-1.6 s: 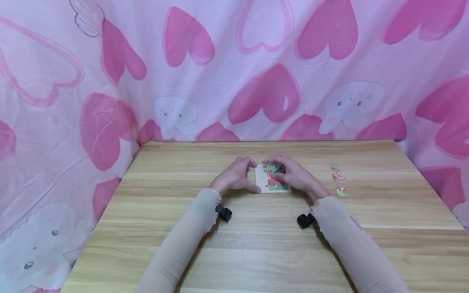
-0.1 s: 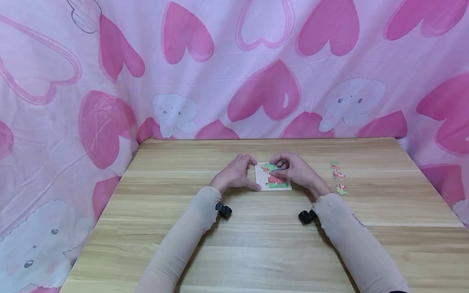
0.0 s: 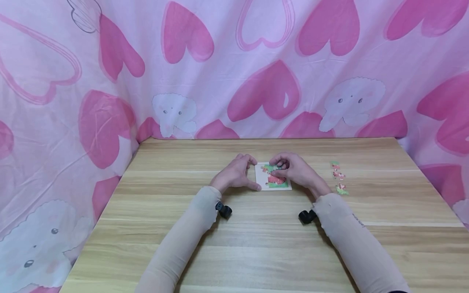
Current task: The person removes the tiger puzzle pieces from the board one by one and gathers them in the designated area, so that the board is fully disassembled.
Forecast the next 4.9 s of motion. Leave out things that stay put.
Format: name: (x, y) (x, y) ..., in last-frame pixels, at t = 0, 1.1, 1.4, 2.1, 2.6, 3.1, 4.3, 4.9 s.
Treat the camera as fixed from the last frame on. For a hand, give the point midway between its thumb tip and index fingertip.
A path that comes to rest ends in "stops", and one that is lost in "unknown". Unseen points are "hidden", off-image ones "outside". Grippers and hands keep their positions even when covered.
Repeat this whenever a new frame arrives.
green and orange puzzle piece: (269, 168) (269, 165) (283, 157) (315, 155) (312, 162) stops
right hand: (272, 169) (273, 166) (287, 159) (322, 157) (319, 163) (317, 165) (320, 161) (299, 152)

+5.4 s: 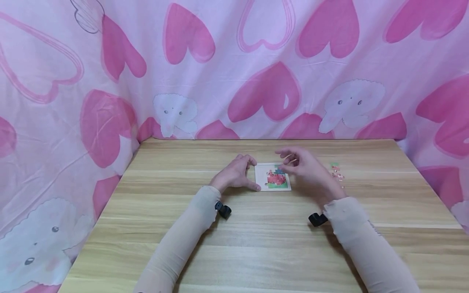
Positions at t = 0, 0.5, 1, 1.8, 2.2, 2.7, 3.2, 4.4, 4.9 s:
red-orange tiger puzzle piece: (272, 177) (272, 177) (272, 176) (272, 175) (272, 175) (272, 176) (273, 173) (305, 157) (316, 171)
right hand: (279, 162) (275, 169) (272, 177) (272, 176) (273, 176) (274, 175) (273, 173) (308, 157) (320, 170)

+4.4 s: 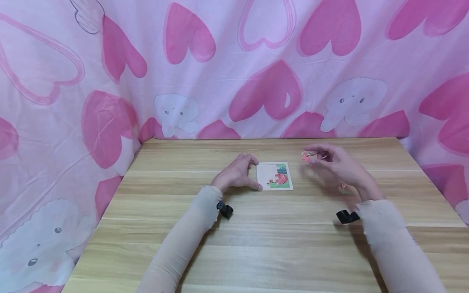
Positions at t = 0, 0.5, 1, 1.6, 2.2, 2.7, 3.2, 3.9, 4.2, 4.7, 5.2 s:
red-orange tiger puzzle piece: (307, 156) (319, 170) (318, 176) stops
right hand: (310, 156) (322, 169) (321, 176) (320, 176) (320, 177) (321, 176) (320, 166) (283, 166) (277, 174) (276, 183) (276, 187)

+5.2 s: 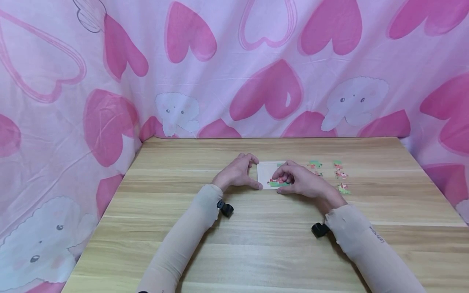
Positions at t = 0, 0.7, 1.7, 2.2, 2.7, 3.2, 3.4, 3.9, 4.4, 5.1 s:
green puzzle piece with tiger paws: (274, 183) (275, 183) (274, 183) (274, 183) (274, 183) (277, 177) (284, 170) (308, 162) (322, 170) (323, 188)
right hand: (277, 186) (276, 186) (276, 186) (275, 185) (276, 185) (280, 178) (286, 170) (311, 163) (325, 169) (330, 188)

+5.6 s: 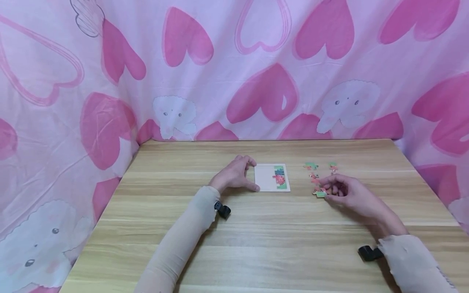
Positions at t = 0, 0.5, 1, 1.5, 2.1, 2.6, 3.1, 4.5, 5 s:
right hand: (325, 192) (325, 192) (324, 192) (326, 190) (326, 182) (301, 161) (284, 159) (278, 174) (278, 174)

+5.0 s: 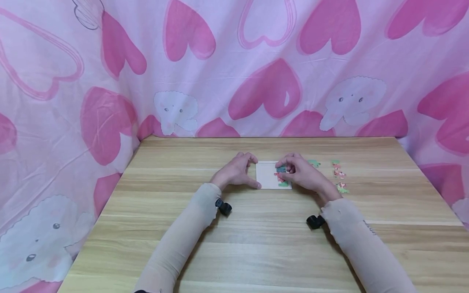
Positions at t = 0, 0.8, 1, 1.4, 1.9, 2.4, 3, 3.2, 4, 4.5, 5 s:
green and blue puzzle piece: (281, 168) (280, 167) (280, 167) (280, 166) (279, 167) (280, 166) (282, 164) (292, 158) (297, 158) (296, 164) (296, 165)
right hand: (280, 171) (280, 168) (282, 167) (283, 166) (283, 167) (284, 166) (287, 165) (294, 160) (301, 158) (299, 165) (299, 165)

